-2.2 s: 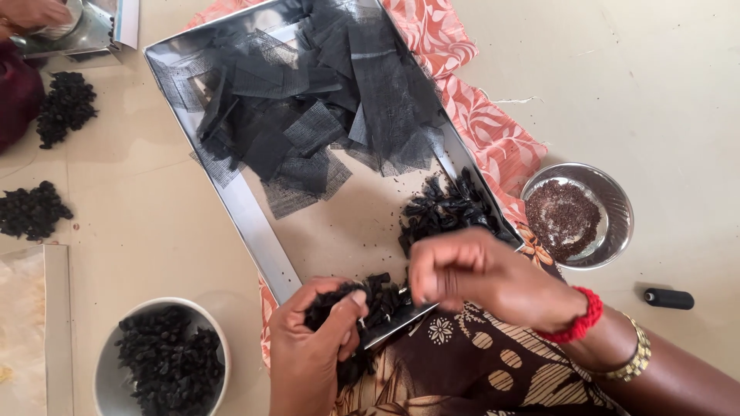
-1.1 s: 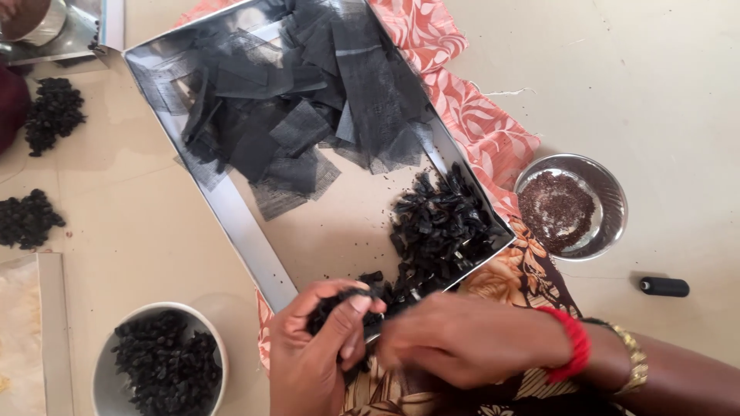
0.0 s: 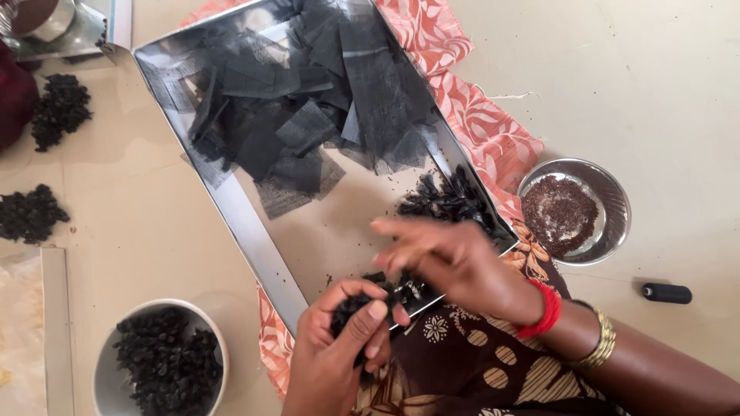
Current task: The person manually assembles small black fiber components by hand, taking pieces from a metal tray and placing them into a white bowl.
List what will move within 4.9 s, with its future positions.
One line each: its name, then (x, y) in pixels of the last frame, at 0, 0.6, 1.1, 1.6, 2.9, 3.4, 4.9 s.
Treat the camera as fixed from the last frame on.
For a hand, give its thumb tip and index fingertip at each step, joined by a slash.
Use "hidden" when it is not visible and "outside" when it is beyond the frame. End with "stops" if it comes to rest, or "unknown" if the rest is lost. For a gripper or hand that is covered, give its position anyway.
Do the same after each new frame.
bunch of tied black fabric bundles: (355, 319) (338, 313) (353, 315) (347, 316) (356, 316) (347, 319) (308, 346)
left hand: (375, 306)/(381, 295) (344, 295)/(354, 289) (371, 307)/(377, 294) (369, 302)/(371, 297) (376, 308)/(377, 300) (370, 311)/(374, 302) (344, 332)/(343, 326)
right hand: (402, 260)/(380, 219) (498, 237)/(459, 235) (464, 266)/(424, 230) (430, 253)/(407, 221) (514, 242)/(476, 195) (446, 267)/(417, 226) (606, 255)/(581, 258)

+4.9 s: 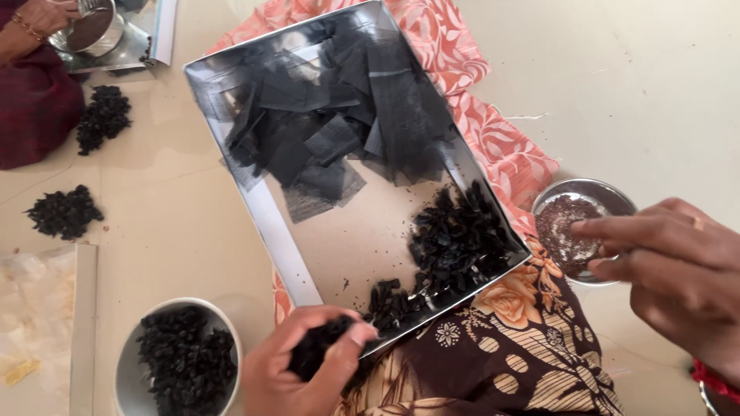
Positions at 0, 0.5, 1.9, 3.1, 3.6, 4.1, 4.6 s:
bunch of tied black fabric bundles: (321, 347) (362, 340) (372, 349) (360, 332) (354, 315) (359, 313) (363, 318)
left hand: (357, 335)/(356, 329) (369, 326)/(391, 324) (389, 339)/(408, 330) (385, 319)/(384, 311) (359, 295)/(358, 280) (365, 297)/(361, 287) (372, 303)/(362, 295)
right hand: (621, 268)/(596, 269) (412, 340)/(372, 292) (413, 330)/(400, 333) (436, 310)/(425, 296) (419, 279)/(415, 271) (416, 286)/(414, 275) (416, 287)/(417, 277)

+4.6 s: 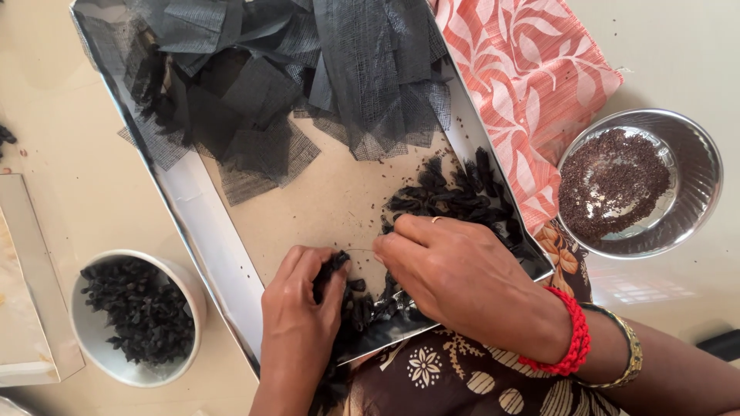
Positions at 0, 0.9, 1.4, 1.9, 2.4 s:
bunch of tied black fabric bundles: (331, 287) (311, 297) (322, 343) (308, 334) (330, 382)
left hand: (343, 269)/(332, 258) (331, 276)/(323, 271) (333, 331)/(348, 307) (344, 327)/(334, 316) outside/(444, 405)
right hand: (388, 270)/(391, 258) (385, 272)/(390, 261) (396, 280)/(392, 265) (439, 318)/(417, 301) (445, 297)/(391, 273)

